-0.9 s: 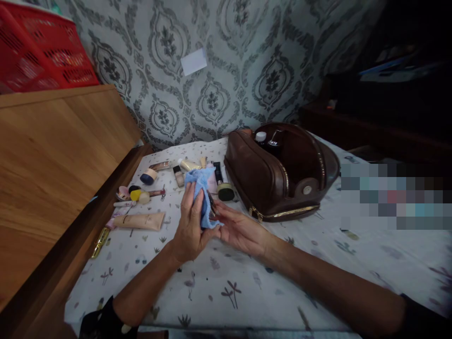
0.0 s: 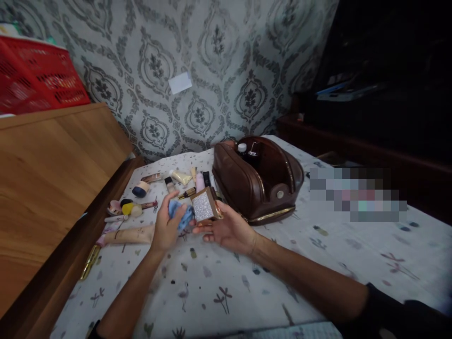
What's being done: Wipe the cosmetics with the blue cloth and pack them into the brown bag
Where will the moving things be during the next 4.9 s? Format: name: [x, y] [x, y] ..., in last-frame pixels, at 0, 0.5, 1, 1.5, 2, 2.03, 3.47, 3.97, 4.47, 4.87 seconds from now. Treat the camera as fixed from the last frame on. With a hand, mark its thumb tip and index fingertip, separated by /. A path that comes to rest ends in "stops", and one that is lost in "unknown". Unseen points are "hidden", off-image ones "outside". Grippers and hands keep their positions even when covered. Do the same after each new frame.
blue cloth: [182, 214] [182, 223] [221, 205] [254, 211] [251, 212] [250, 212] [252, 213] [256, 210] [256, 217] [257, 217]
black and gold glittery compact case: [205, 205] [198, 212] [233, 185] [267, 157] hidden hidden hidden hidden hidden [258, 172]
left hand: [185, 203]/[180, 196] [192, 211]/[190, 206] [224, 181]/[217, 178] [258, 193]/[263, 180] [254, 194]/[260, 180] [254, 194]/[260, 180] [253, 197]/[264, 178] [253, 199]/[262, 179] [252, 196]/[261, 178] [248, 198]/[258, 180]
right hand: [214, 200]/[198, 216] [215, 205]/[203, 222] [252, 185]/[249, 186] [273, 155]/[269, 150] [255, 165]/[250, 160] [255, 166]/[250, 159] unknown

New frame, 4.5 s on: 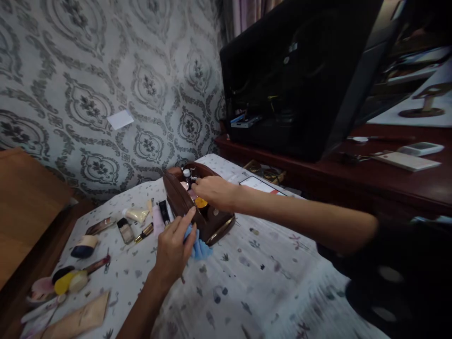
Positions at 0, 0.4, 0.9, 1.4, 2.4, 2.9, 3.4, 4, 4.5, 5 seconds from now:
blue cloth: [198, 247] [199, 248] [187, 250] [160, 262] [136, 271] [128, 257] [140, 269] [133, 271] [132, 269] [129, 278]
pink tube with silver cap: [157, 221] [157, 221] [157, 221] [157, 221] [157, 221] [167, 264] [157, 276] [155, 271] stops
left hand: [193, 226]/[196, 208] [190, 229]/[194, 210] [183, 245]/[185, 230] [150, 268]/[149, 267] [141, 263]/[137, 267] [132, 257]/[131, 257] [133, 255]/[134, 271] [128, 250]/[131, 270] [124, 258]/[132, 267] [128, 256]/[128, 275]
right hand: [205, 198]/[198, 196] [210, 270]/[222, 271] [202, 266]/[201, 270] [174, 259]/[166, 249] [167, 251]/[159, 250] [150, 267]/[153, 259] [154, 306]/[148, 268] [156, 288]/[154, 272] [152, 285]/[153, 276] [158, 289]/[152, 276]

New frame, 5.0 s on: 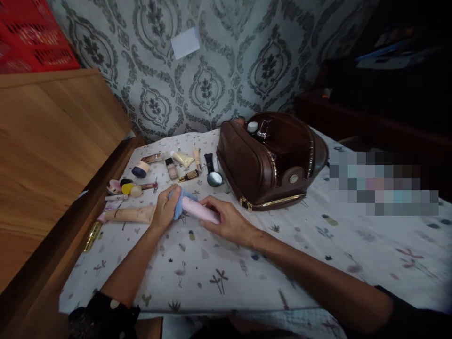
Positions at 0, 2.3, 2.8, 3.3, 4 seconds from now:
blue cloth: [178, 203] [179, 195] [186, 200] [194, 208] [186, 212]
pink tube with silver cap: [198, 209] [191, 206] [201, 191] [191, 190] [207, 202]
left hand: [180, 186]/[177, 201] [182, 191]/[186, 191] unknown
right hand: [203, 222]/[197, 210] [199, 211]/[197, 209] [204, 208]/[204, 205] [198, 210]/[205, 212] [216, 195]/[221, 196]

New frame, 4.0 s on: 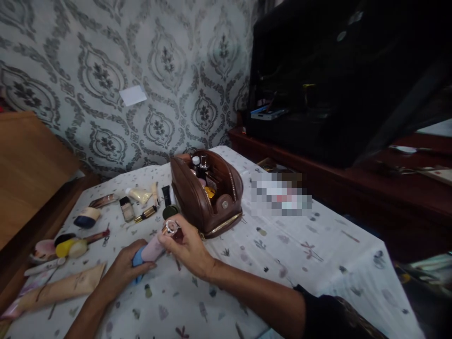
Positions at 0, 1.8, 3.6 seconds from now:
blue cloth: [138, 260] [155, 216] hidden
pink tube with silver cap: [157, 244] [156, 242] [136, 286]
left hand: [155, 260]/[151, 257] [149, 224]/[152, 217] [183, 212]/[219, 203]
right hand: [158, 238]/[167, 235] [152, 269]/[160, 254] [146, 283]/[145, 275]

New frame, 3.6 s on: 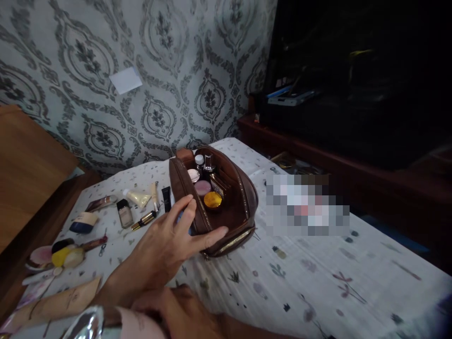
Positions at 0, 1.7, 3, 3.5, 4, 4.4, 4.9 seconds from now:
blue cloth: hidden [175, 226] [179, 227] [181, 222] [183, 233] [187, 244] [133, 242]
pink tube with silver cap: [124, 326] hidden [193, 168] [195, 168] stops
left hand: [181, 232]/[226, 225] [172, 232]/[201, 213] [178, 233]/[206, 211] [179, 232]/[207, 210] [182, 236]/[184, 199] [184, 237]/[181, 200] [129, 242]/[137, 228]
right hand: [136, 325]/[137, 306] [190, 177]/[184, 172] [199, 177]/[191, 176] unknown

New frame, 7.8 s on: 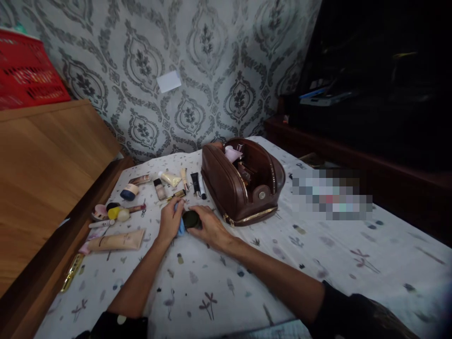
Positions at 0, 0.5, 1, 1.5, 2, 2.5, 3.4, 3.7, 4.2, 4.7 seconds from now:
blue cloth: [182, 224] [190, 216] [200, 208] [209, 200] [202, 216] [198, 209] [189, 211] [178, 208] [123, 209] hidden
left hand: [182, 200]/[185, 202] [181, 194]/[179, 195] [206, 195]/[204, 191] [208, 190]/[209, 193] [202, 211]/[201, 206] [196, 201]/[193, 207] [185, 207]/[189, 206] [172, 209]/[178, 202] [116, 212]/[119, 207] [122, 214]/[125, 201]
right hand: [190, 229]/[187, 212] [187, 230]/[186, 210] [188, 223]/[189, 213] [255, 188]/[246, 181] [279, 222]/[267, 212] [276, 224]/[265, 212] [201, 229]/[193, 211] [192, 223]/[188, 208] [194, 220]/[192, 206] [195, 221]/[191, 207]

